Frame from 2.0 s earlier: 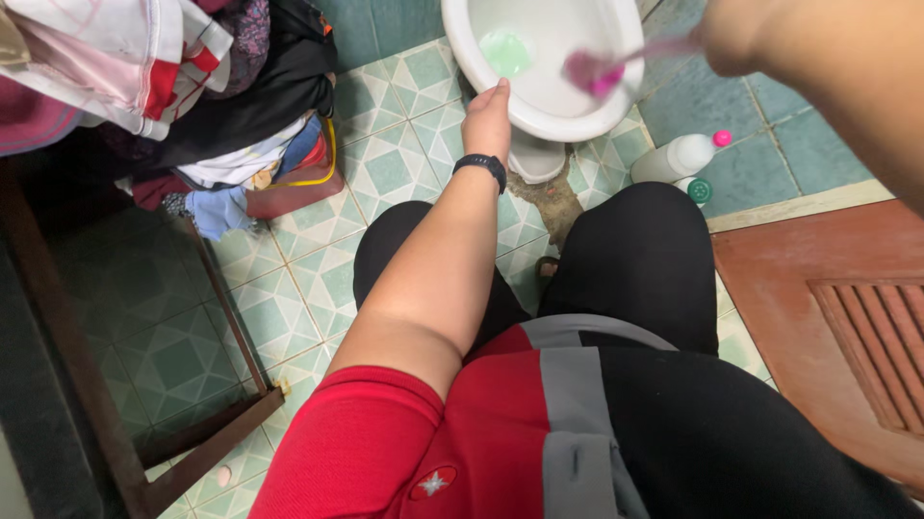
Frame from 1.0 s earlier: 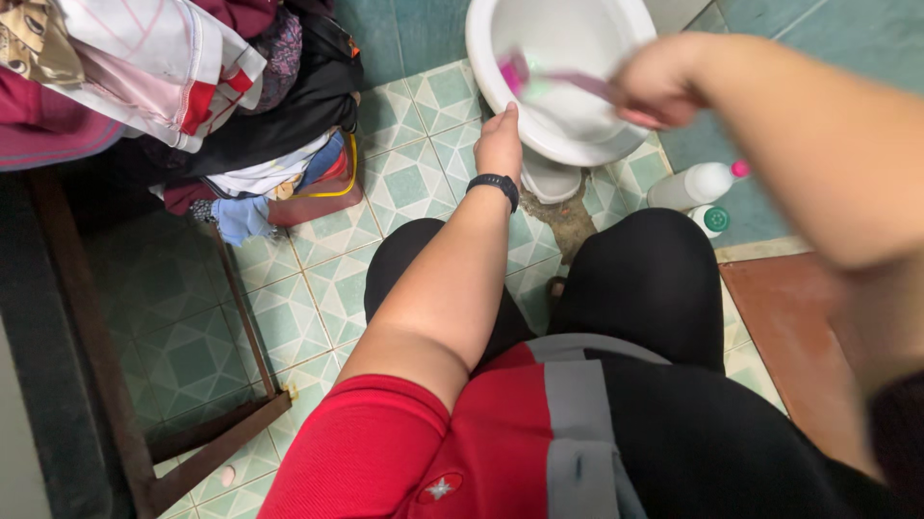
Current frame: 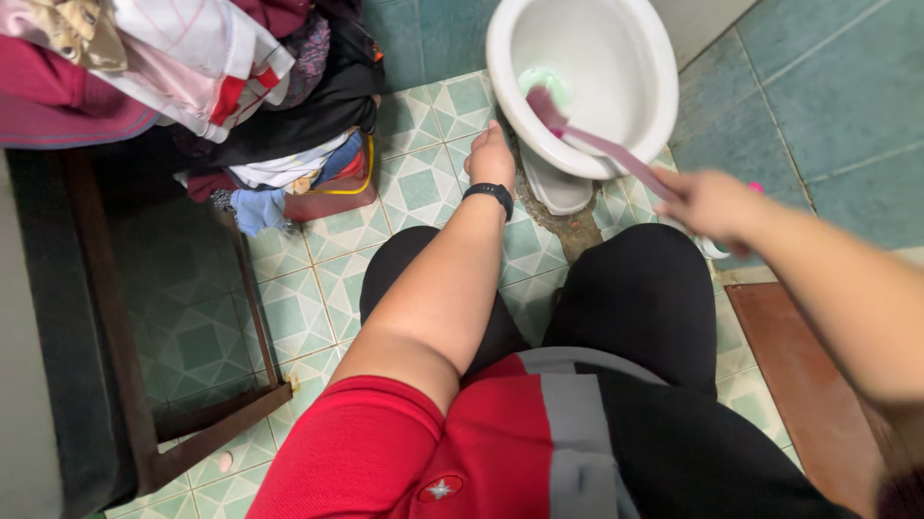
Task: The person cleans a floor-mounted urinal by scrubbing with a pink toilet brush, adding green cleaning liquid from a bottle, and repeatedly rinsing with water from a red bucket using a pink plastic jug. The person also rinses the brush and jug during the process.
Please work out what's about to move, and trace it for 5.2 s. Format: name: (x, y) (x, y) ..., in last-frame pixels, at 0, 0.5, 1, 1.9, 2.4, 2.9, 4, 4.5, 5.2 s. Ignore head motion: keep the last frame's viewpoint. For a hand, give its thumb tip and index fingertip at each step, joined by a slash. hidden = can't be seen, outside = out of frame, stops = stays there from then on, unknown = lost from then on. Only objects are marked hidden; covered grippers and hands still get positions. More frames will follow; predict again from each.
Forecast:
pink toilet brush: (599, 144) (591, 98) (624, 124) (638, 55) (715, 91) (718, 191) (716, 179) (716, 179) hidden
white cleaner bottle with green cap: (713, 248) (713, 248) (713, 248) (713, 248) (713, 248) (713, 248) (703, 258) (607, 259) (315, 289)
left hand: (489, 121)/(490, 128) (492, 127)/(491, 136) (500, 128)/(502, 137) (504, 129)/(506, 138) (504, 137)/(504, 141) (511, 144)/(506, 148) (483, 149)/(474, 152) (412, 198)/(396, 193) (355, 296)/(270, 259)
right hand: (653, 208)/(643, 162) (640, 140)/(623, 124) (712, 155)/(669, 126) (717, 130)/(675, 102) (868, 191)/(862, 157) (767, 158)/(771, 157) (672, 273)/(716, 271) (594, 270)/(618, 245) (333, 295)/(299, 244)

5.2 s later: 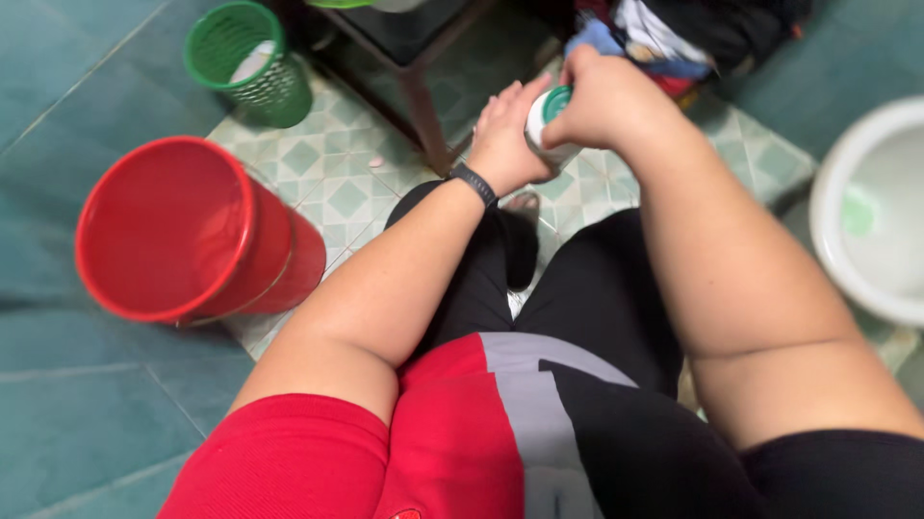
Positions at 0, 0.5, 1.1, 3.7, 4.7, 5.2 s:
white cleaner bottle with green cap: (553, 125) (469, 185) (357, 303) (195, 431) (218, 418) (501, 354)
left hand: (562, 166)/(548, 77) (503, 201)/(451, 154) (385, 322)/(330, 278) (80, 418)/(86, 418) (79, 408)/(88, 404) (259, 355)/(264, 312)
right hand: (557, 144)/(578, 86) (480, 211)/(461, 130) (369, 338)/(348, 268) (210, 464)/(162, 409) (228, 448)/(202, 384) (503, 365)/(512, 282)

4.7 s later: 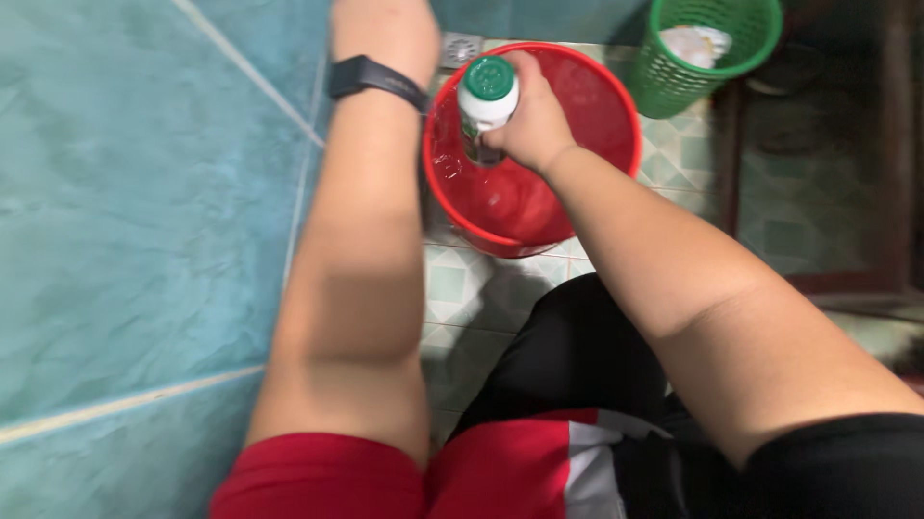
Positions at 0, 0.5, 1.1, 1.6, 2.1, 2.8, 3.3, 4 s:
white cleaner bottle with green cap: (487, 108) (913, 177) outside outside outside outside outside outside
left hand: (410, 2)/(411, 7) (702, 18)/outside outside outside outside outside outside outside
right hand: (483, 142)/(506, 59) (876, 205)/outside outside outside outside outside outside outside

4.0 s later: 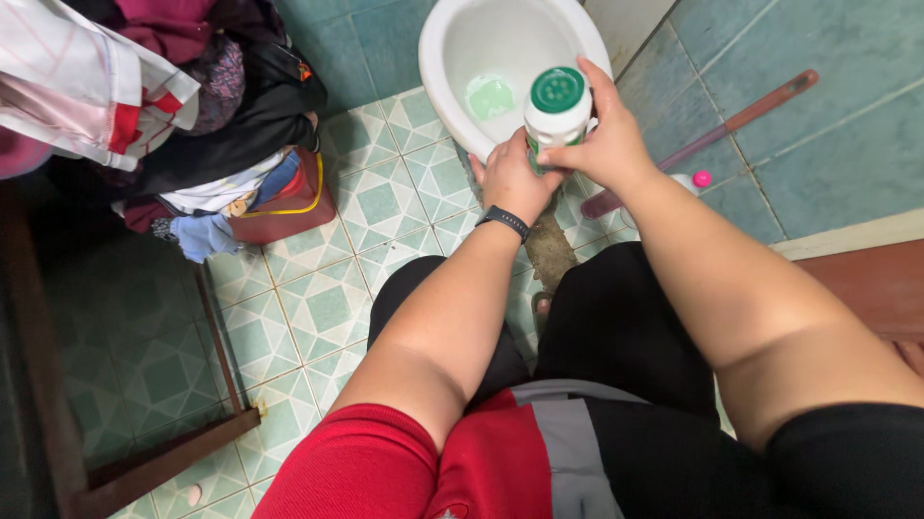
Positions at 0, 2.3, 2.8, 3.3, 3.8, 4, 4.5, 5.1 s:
white cleaner bottle with green cap: (556, 118) (587, 68) (543, 94) (609, 105) (674, 116) (696, 206) (674, 263) (666, 259)
left hand: (568, 177)/(532, 127) (480, 160)/(444, 124) (479, 160)/(444, 123) (477, 165)/(442, 129) (482, 170)/(448, 130) (486, 182)/(460, 140) (505, 190)/(498, 134) (506, 189)/(493, 134)
right hand: (546, 161)/(579, 70) (609, 46)/(609, 45) (558, 86)/(532, 74) unknown

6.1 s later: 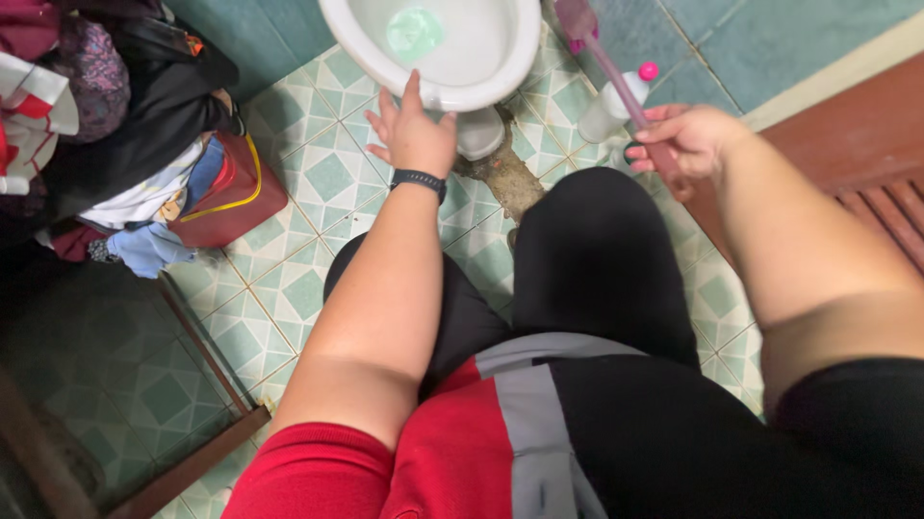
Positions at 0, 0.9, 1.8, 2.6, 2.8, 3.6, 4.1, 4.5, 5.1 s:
pink toilet brush: (618, 84) (675, 84) (651, 45) (672, 86) (728, 176) (678, 111) (679, 88) (721, 145) (697, 116)
left hand: (455, 120)/(414, 74) (514, 83)/(494, 33) (455, 127)/(438, 84) (461, 126)/(444, 85) (465, 124)/(448, 82) (575, 120)/(577, 68) (471, 127)/(461, 81) (482, 127)/(473, 81) (486, 141)/(480, 97)
right hand: (644, 136)/(639, 124) (695, 148)/(692, 121) (668, 102)/(667, 85) (696, 150)/(699, 129) (753, 241)/(757, 219) (707, 177)/(703, 163) (715, 155)/(714, 143) (756, 214)/(758, 194) (733, 186)/(738, 169)

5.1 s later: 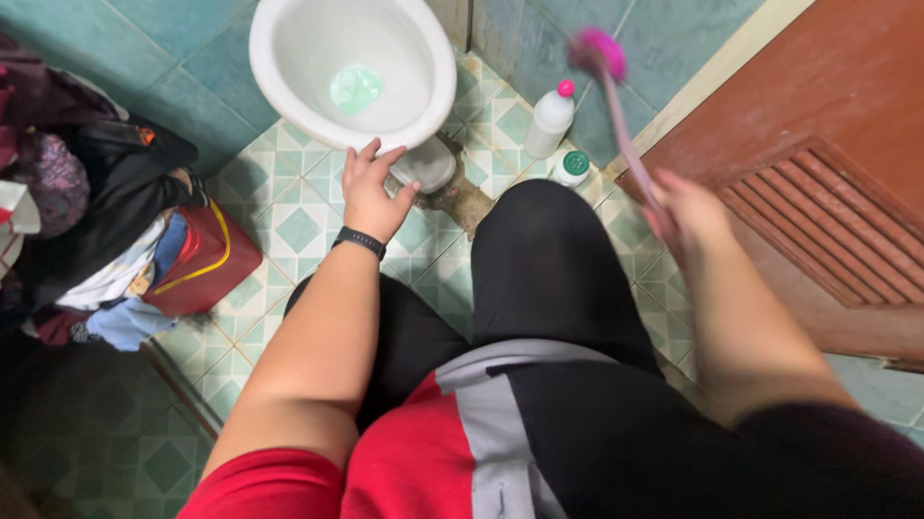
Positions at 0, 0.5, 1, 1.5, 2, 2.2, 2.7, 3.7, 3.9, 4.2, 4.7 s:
pink toilet brush: (621, 127) (649, 155) (681, 186) (695, 198) (661, 132) (659, 153) (640, 192) hidden hidden hidden hidden
left hand: (414, 184)/(400, 146) (415, 184)/(398, 146) (420, 181)/(404, 142) (419, 181)/(402, 141) (429, 197)/(415, 157) (428, 201)/(416, 162) (432, 210)/(420, 173) outside outside outside outside
right hand: (656, 188)/(659, 171) (693, 216)/(696, 196) (724, 248)/(727, 225) (739, 259)/(743, 236) (721, 162)/(714, 150) (700, 127)/(707, 122) (672, 151)/(676, 145) (193, 494)/(95, 500) outside outside outside

